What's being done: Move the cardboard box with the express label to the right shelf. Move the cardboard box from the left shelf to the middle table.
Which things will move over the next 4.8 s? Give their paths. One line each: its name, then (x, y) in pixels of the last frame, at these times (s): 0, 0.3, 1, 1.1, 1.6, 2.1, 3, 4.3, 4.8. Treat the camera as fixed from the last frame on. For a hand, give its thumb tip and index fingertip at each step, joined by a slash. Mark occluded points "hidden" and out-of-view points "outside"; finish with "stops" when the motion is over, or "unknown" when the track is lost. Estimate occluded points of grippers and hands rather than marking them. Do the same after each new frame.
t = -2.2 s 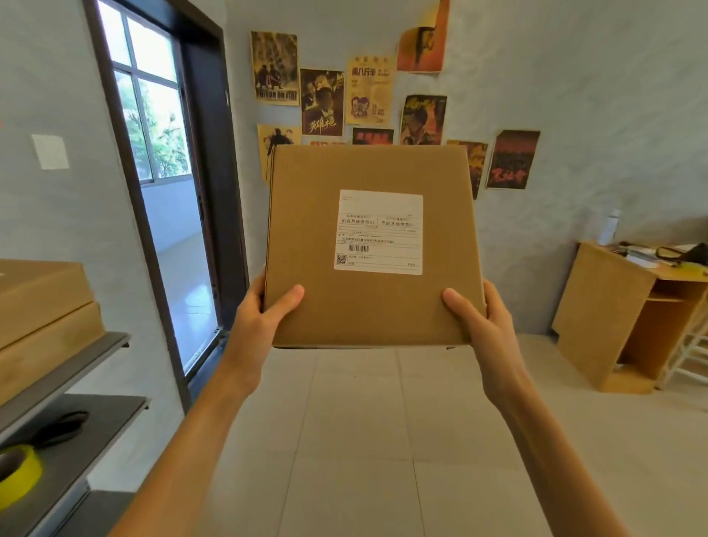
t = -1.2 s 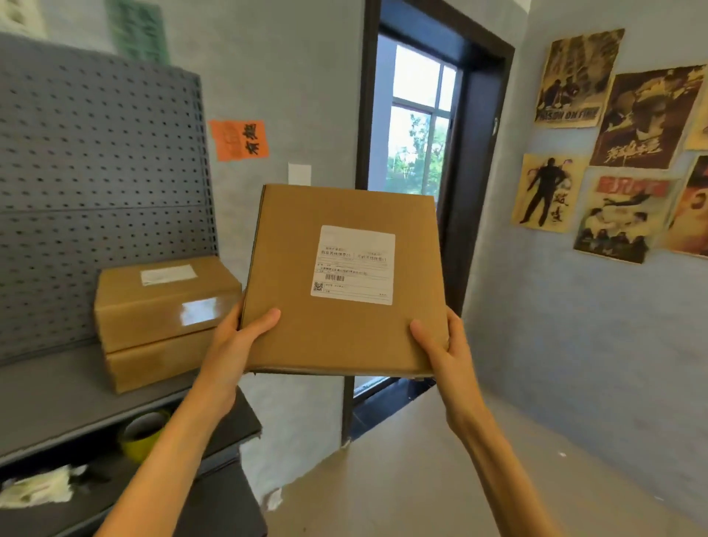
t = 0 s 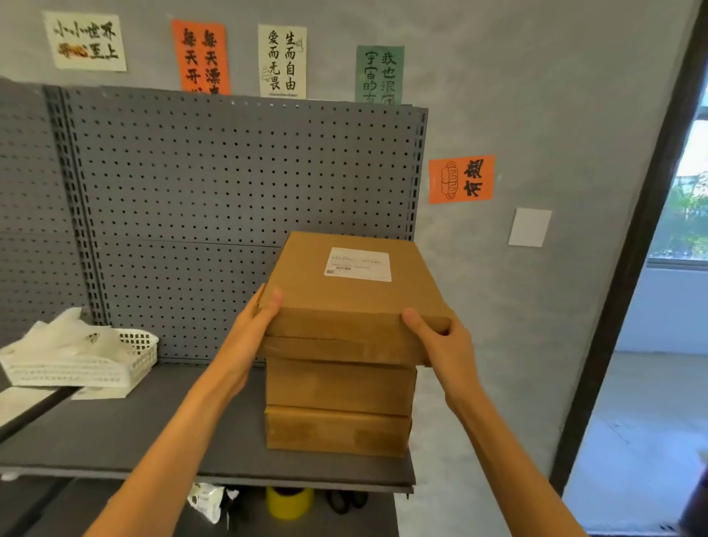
cardboard box with white express label: (352, 297) (349, 315) (346, 318) (342, 318) (341, 308) stops
left hand: (283, 291)/(283, 279) (289, 292)/(291, 297) (284, 298)/(280, 306) (290, 298)/(279, 312) (235, 325)/(215, 284) outside unknown
right hand: (406, 310)/(429, 296) (398, 315)/(415, 308) (393, 315)/(409, 308) (391, 312)/(407, 308) (359, 303)/(359, 266) (151, 380)/(166, 329) outside outside outside

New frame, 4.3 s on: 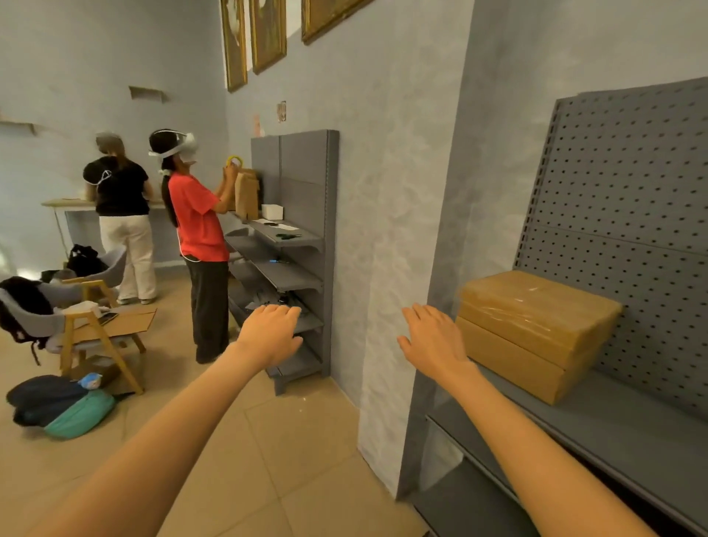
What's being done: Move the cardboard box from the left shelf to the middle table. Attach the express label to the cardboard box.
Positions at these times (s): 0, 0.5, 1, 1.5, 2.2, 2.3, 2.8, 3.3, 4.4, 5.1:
taped cardboard box with white scuffs: (539, 314) (539, 314) (539, 314) (529, 313) (527, 308) (527, 303) (579, 281) (707, 319) (691, 419) (687, 410)
left hand: (303, 331)/(299, 301) (381, 300)/(381, 278) (469, 273)/(465, 259) (501, 272)/(486, 277) (500, 282)/(501, 294) (500, 280)/(502, 291) (536, 272)/(544, 272) (643, 301)/(643, 299) (641, 385)/(627, 394) outside
right hand: (401, 331)/(405, 312) (448, 307)/(457, 295) (559, 288)/(578, 277) (581, 300)/(618, 312) (564, 306)/(567, 321) (563, 305)/(567, 319) (623, 305)/(640, 309) outside outside outside

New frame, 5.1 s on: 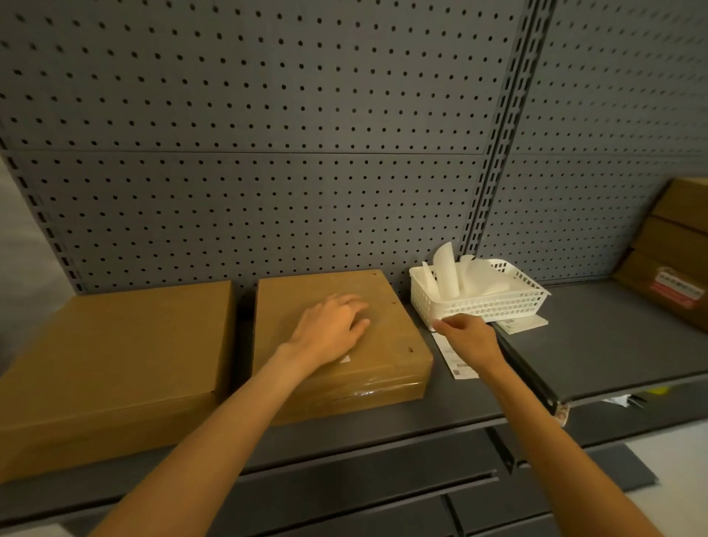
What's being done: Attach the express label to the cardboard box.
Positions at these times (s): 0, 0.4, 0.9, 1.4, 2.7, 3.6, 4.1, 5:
white printed express label: (456, 358) (456, 358) (475, 351) (479, 314) (430, 271) (396, 294) (389, 289) (450, 264)
left hand: (368, 317)/(368, 295) (394, 317)/(396, 302) (392, 317)/(395, 303) (389, 311)/(395, 303) (393, 304)/(395, 305) (391, 303)/(395, 307) (399, 307)/(402, 310) (387, 266)/(391, 271)
right hand: (434, 320)/(437, 329) (487, 358)/(502, 373) (503, 353)/(509, 368) (510, 319)/(502, 329) (454, 287)/(445, 289) (431, 298)/(435, 291) (400, 303)/(393, 302) (480, 271)/(476, 277)

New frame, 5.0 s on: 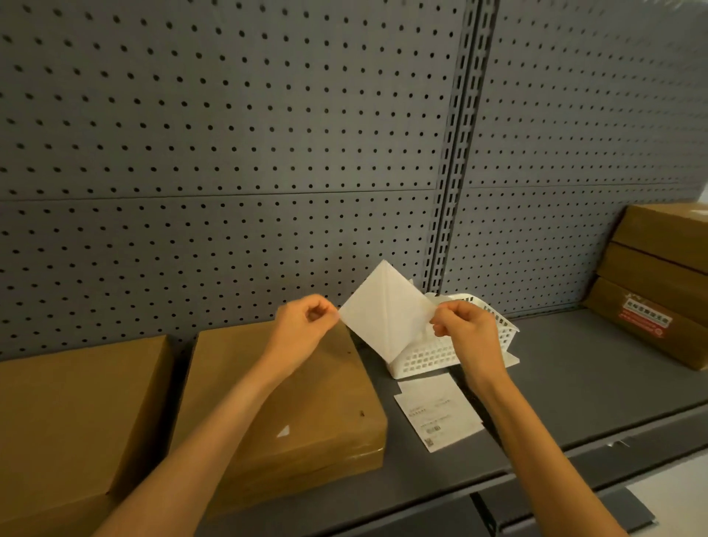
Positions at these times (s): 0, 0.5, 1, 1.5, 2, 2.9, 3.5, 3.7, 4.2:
white printed express label: (403, 310) (469, 287) (530, 290) (563, 299) (548, 298) (429, 276) (341, 264) (322, 265) (285, 300)
translucent label backing sheet: (367, 308) (394, 285) (423, 287) (421, 299) (425, 303) (416, 311) stops
left hand: (336, 314)/(339, 320) (350, 287)/(354, 292) (378, 291)/(385, 297) (406, 306)/(409, 313) (416, 306)/(409, 314) (419, 269)/(427, 278) (317, 281)/(328, 280) (291, 283)/(304, 283) (253, 320)/(264, 318)
right hand: (436, 316)/(431, 323) (515, 299)/(514, 303) (579, 301)/(575, 303) (581, 299)/(577, 302) (569, 299)/(567, 302) (437, 280)/(434, 287) (351, 301)/(344, 289) (357, 280)/(358, 271) (308, 316)/(314, 331)

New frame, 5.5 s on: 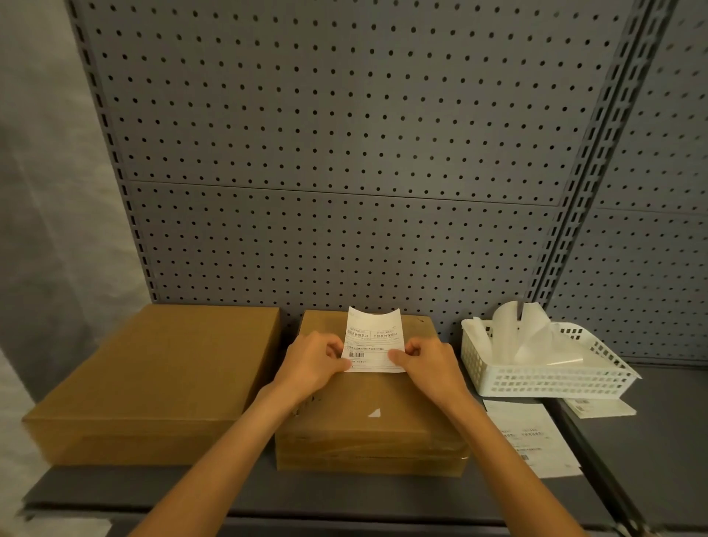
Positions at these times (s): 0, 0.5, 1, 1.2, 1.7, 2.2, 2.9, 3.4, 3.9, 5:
left hand: (351, 356)/(349, 347) (350, 358)/(333, 347) (346, 341)/(333, 335) (346, 331)/(332, 335) (344, 319)/(337, 314) (349, 343)/(351, 320) (354, 344)/(354, 317) (373, 351)/(367, 321) (381, 349)/(373, 319) (347, 339)/(346, 315)
right hand: (389, 349)/(399, 365) (388, 348)/(397, 364) (387, 348)/(398, 365) (387, 349)/(398, 364) (387, 348)/(396, 365) (391, 345)/(396, 364) (399, 346)/(410, 371) (419, 342)/(419, 343) (421, 347)/(420, 330) (359, 339)/(365, 318)

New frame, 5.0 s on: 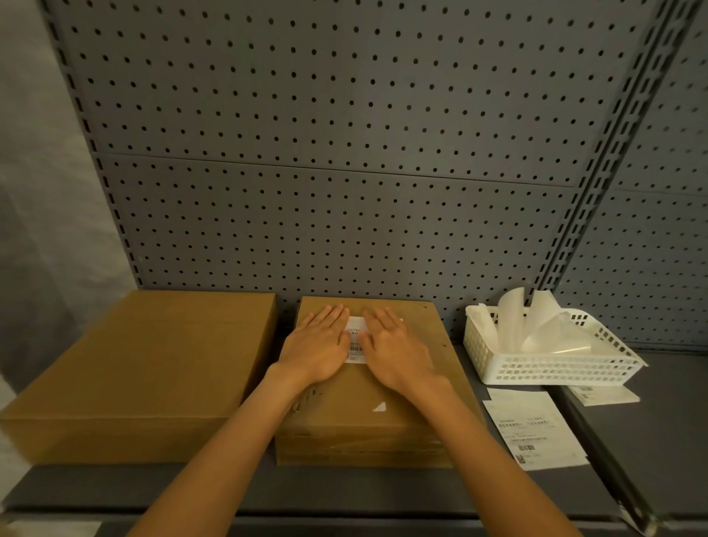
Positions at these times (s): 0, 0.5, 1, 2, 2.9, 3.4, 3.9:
left hand: (348, 327)/(347, 301) (347, 327)/(346, 302) (349, 328)/(346, 302) (349, 329)/(346, 302) (350, 329)/(346, 302) (353, 325)/(354, 298) (348, 350)/(349, 318)
right hand: (361, 328)/(367, 305) (397, 338)/(402, 312) (410, 367)/(404, 335) (386, 340)/(383, 311) (374, 340)/(372, 314) (400, 337)/(399, 312) (400, 336)/(399, 312)

